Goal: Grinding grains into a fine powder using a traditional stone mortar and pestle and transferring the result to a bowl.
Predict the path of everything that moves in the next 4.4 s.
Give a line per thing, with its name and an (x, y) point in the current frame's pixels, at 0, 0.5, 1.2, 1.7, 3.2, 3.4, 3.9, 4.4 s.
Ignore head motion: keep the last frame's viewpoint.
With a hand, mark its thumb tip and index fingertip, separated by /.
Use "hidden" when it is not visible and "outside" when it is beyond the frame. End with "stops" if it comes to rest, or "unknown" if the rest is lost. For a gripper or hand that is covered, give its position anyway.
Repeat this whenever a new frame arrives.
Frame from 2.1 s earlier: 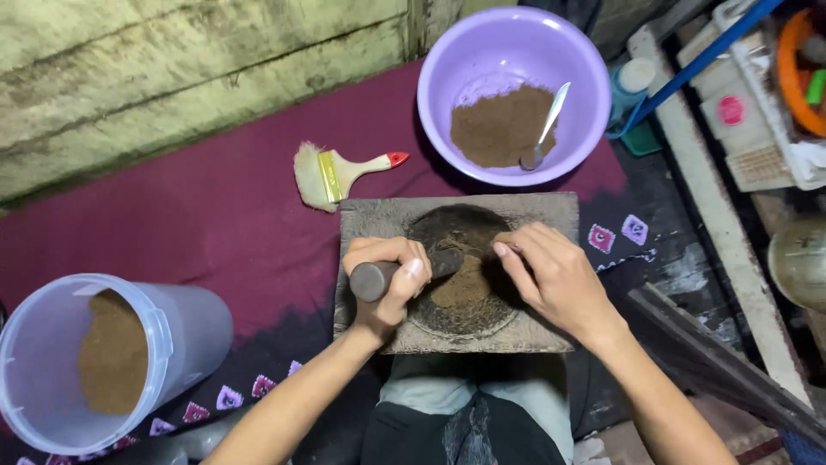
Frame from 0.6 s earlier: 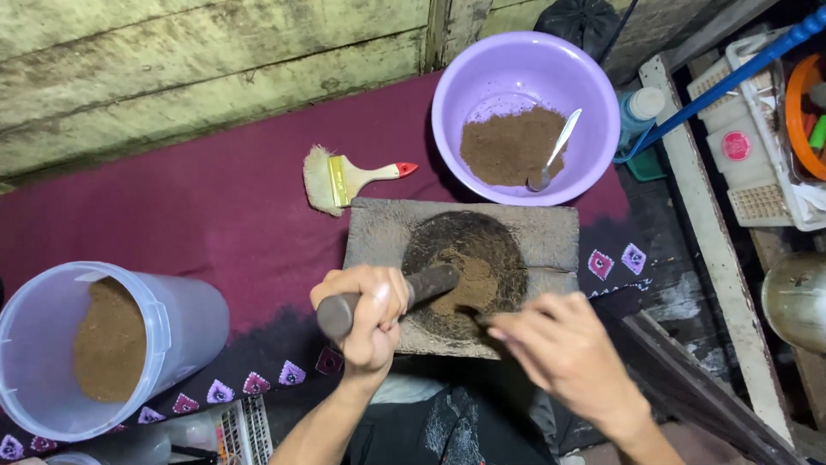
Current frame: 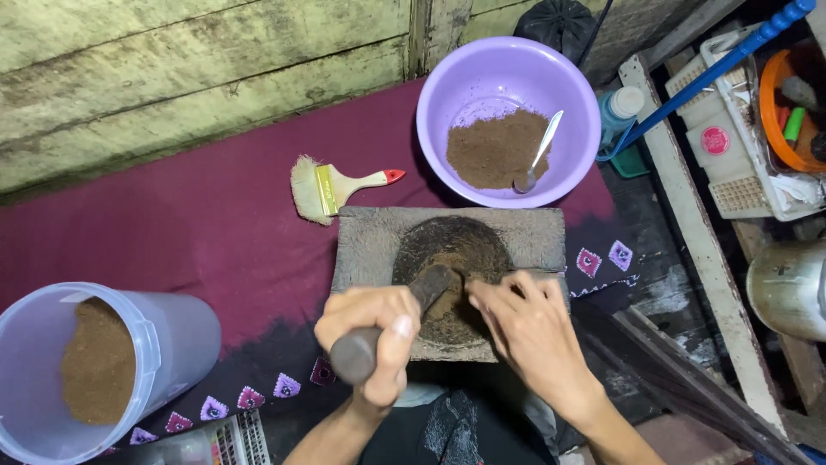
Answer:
dark long pestle: (398, 316) (396, 316) (405, 303) (411, 322) (415, 307) (408, 312) (412, 339) (406, 335)
dull metal spoon: (475, 287) (490, 289) (498, 312) (523, 269) (493, 334) (495, 286) (493, 297) (501, 276)
left hand: (413, 314)/(402, 348) (413, 330)/(391, 366) (410, 299)/(403, 332) (426, 324)/(418, 352) (428, 314)/(422, 341) (416, 329)/(396, 349) (411, 355)/(414, 369) (423, 345)/(395, 366)
right hand: (485, 305)/(473, 282) (494, 301)/(490, 290) (521, 343)/(499, 317) (552, 278)/(545, 263) (513, 360)/(503, 342) (503, 299)/(494, 285) (501, 325)/(490, 303) (516, 276)/(503, 266)

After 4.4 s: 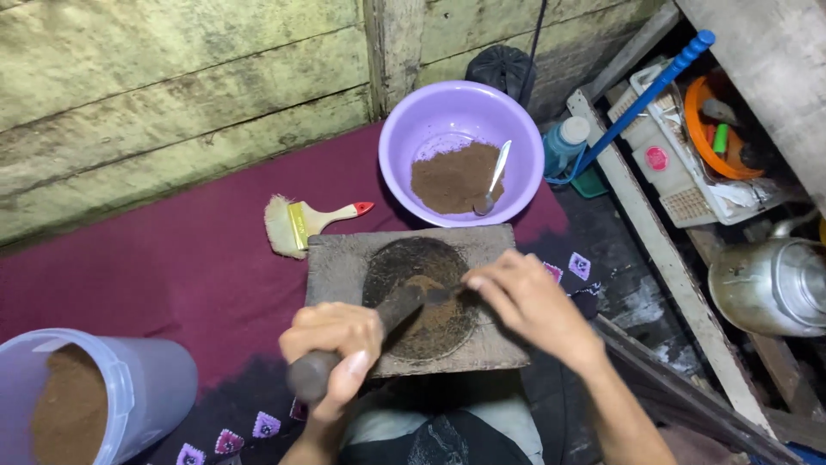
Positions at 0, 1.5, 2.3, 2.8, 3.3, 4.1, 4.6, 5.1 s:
dark long pestle: (361, 337) (379, 323) (371, 343) (369, 351) (364, 342) (377, 346) (369, 334) (365, 345)
dull metal spoon: (462, 289) (448, 322) (446, 310) (458, 309) (445, 308) (451, 285) (452, 322) (444, 294)
left hand: (374, 343)/(355, 370) (401, 342)/(376, 362) (375, 349)/(370, 377) (376, 365)/(361, 391) (363, 343)/(369, 373) (393, 353)/(382, 378) (375, 340)/(369, 371) (360, 354)/(360, 380)
right hand: (474, 287)/(464, 280) (484, 347)/(451, 333) (450, 324)/(452, 320) (461, 313)/(457, 301) (464, 330)/(448, 308) (464, 292)/(457, 283) (478, 335)/(450, 322) (458, 308)/(451, 299)

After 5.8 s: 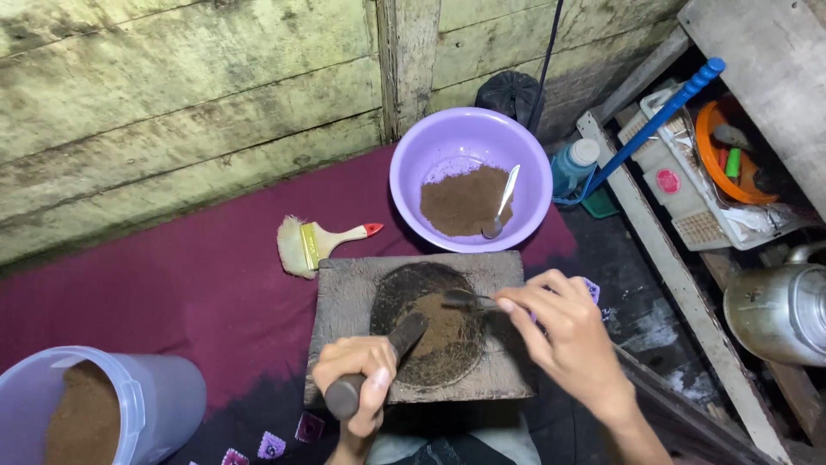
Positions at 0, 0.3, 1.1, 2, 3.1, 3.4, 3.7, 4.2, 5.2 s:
dull metal spoon: (481, 301) (457, 317) (449, 315) (455, 319) (460, 348) (450, 356) (481, 316) (453, 372) (446, 377)
left hand: (390, 366)/(378, 393) (377, 372)/(371, 398) (363, 378)/(362, 403) (371, 373)/(366, 397) (373, 360)/(371, 384) (363, 356)/(365, 386) (377, 374)/(376, 399) (370, 343)/(372, 371) (384, 355)/(383, 385)
right hand: (499, 308)/(493, 297) (464, 343)/(458, 323) (456, 334)/(452, 321) (470, 335)/(464, 324) (478, 380)/(465, 353) (461, 373)/(456, 366) (492, 315)/(486, 305) (465, 390)/(457, 371) (459, 395)/(454, 383)

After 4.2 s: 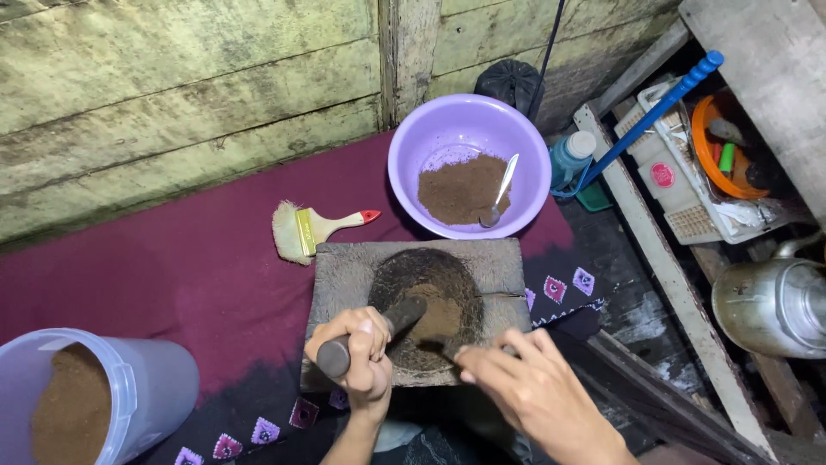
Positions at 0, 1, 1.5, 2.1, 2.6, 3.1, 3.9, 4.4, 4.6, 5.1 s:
dark long pestle: (373, 332) (383, 330) (380, 351) (369, 354) (372, 355) (367, 344) (384, 329) (385, 343) (376, 357) (357, 318)
dull metal spoon: (453, 355) (447, 361) (483, 294) (450, 329) (448, 311) (453, 316) (449, 363) (490, 288) (448, 312) (454, 308)
left hand: (371, 325)/(372, 353) (387, 335)/(384, 366) (391, 356)/(384, 384) (364, 372)/(361, 398) (361, 384)/(360, 409) (361, 354)/(360, 384) (393, 336)/(391, 358) (393, 351)/(387, 378) (371, 376)/(370, 399) (354, 300)/(352, 334)
right hand: (465, 374)/(457, 355) (459, 378)/(454, 366) (486, 303)/(479, 293) (471, 346)/(451, 336) (456, 338)/(451, 320) (462, 329)/(458, 324) (458, 384)/(457, 366) (500, 300)/(497, 290) (450, 332)/(452, 317) (470, 294)/(476, 284)

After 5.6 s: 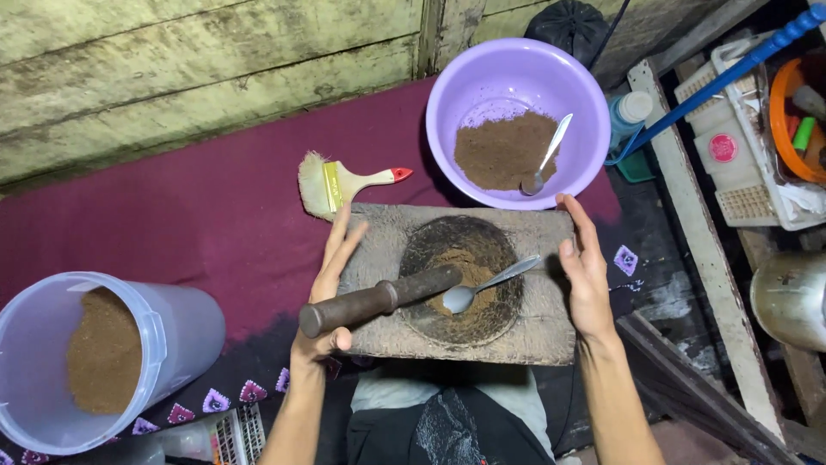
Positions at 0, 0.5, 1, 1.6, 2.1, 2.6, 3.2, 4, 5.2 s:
dark long pestle: (382, 298) (377, 317) (376, 325) (389, 329) (403, 324) (425, 359) (444, 342) (426, 321) (435, 362)
dull metal spoon: (492, 282) (492, 282) (492, 282) (492, 282) (496, 308) (503, 295) (507, 320) (508, 378) (520, 325)
rectangular block mortar: (458, 282) (452, 298) (456, 306) stops
left hand: (348, 357)/(362, 223) (337, 375)/(386, 326) (361, 378)/(395, 337) (413, 357)/(412, 326) (386, 330)/(397, 342) (427, 399)/(415, 414) (460, 350)/(436, 383) (441, 317)/(428, 351) (445, 376)/(436, 399)
right hand: (564, 240)/(569, 199) (569, 269)/(562, 237) (561, 280)/(559, 246) (544, 270)/(551, 238) (504, 308)/(518, 305) (503, 312)/(501, 303) (504, 329)/(498, 320) (500, 381)/(499, 366) (510, 323)/(504, 307)

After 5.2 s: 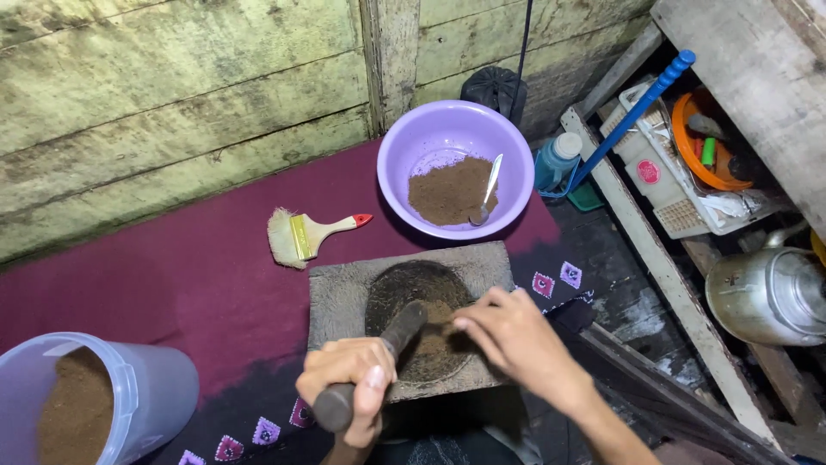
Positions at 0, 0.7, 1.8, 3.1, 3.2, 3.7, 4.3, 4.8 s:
dark long pestle: (374, 360) (373, 334) (376, 346) (380, 360) (377, 357) (375, 339) (365, 343) (355, 349)
dull metal spoon: (454, 325) (444, 372) (439, 363) (461, 313) (470, 304) (439, 358) (439, 312) (438, 340)
left hand: (382, 370)/(379, 395) (382, 327)/(378, 362) (384, 344)/(383, 376) (376, 374)/(360, 392) (388, 354)/(383, 387) (383, 331)/(383, 364) (367, 345)/(370, 382) (351, 360)/(355, 393)
right hand: (456, 332)/(452, 320) (457, 392)/(451, 381) (461, 377)/(444, 366) (476, 315)/(468, 305) (485, 309)/(477, 298) (460, 386)/(446, 362) (447, 323)/(453, 324) (464, 359)/(448, 354)

